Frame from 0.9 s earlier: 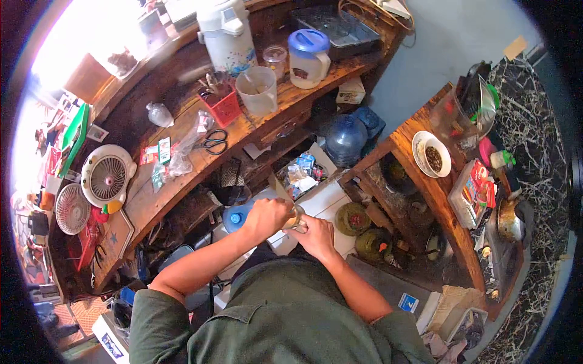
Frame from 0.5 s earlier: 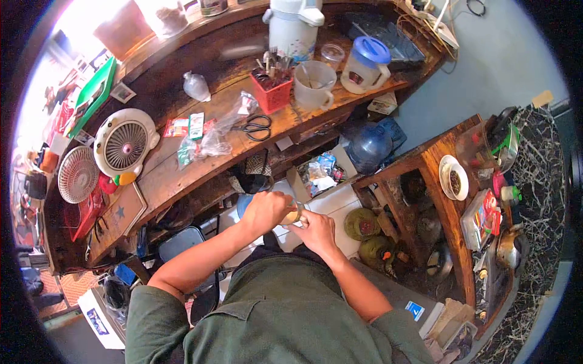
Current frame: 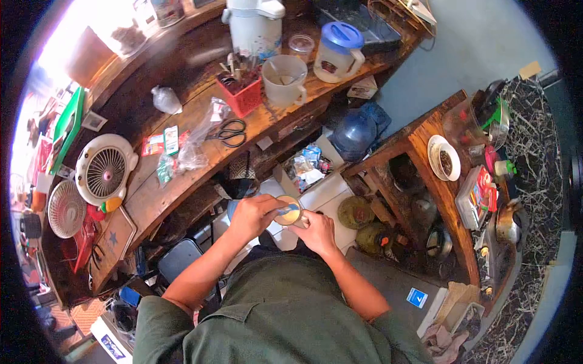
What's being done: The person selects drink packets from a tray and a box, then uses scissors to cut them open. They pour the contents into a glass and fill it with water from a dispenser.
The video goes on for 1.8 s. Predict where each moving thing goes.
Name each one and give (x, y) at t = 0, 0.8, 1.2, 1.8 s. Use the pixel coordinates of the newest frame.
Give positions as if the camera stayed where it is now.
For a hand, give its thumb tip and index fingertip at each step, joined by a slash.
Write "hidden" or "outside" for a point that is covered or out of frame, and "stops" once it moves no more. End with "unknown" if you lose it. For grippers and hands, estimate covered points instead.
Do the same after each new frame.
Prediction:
glass mug: (288, 211) (381, 184) (357, 150) (293, 45)
left hand: (275, 213)/(286, 205) (302, 186)/(290, 174) (299, 178)/(298, 167) outside
right hand: (287, 227)/(298, 219) (380, 193)/(390, 193) (357, 162)/(362, 159) (291, 61)/(315, 65)

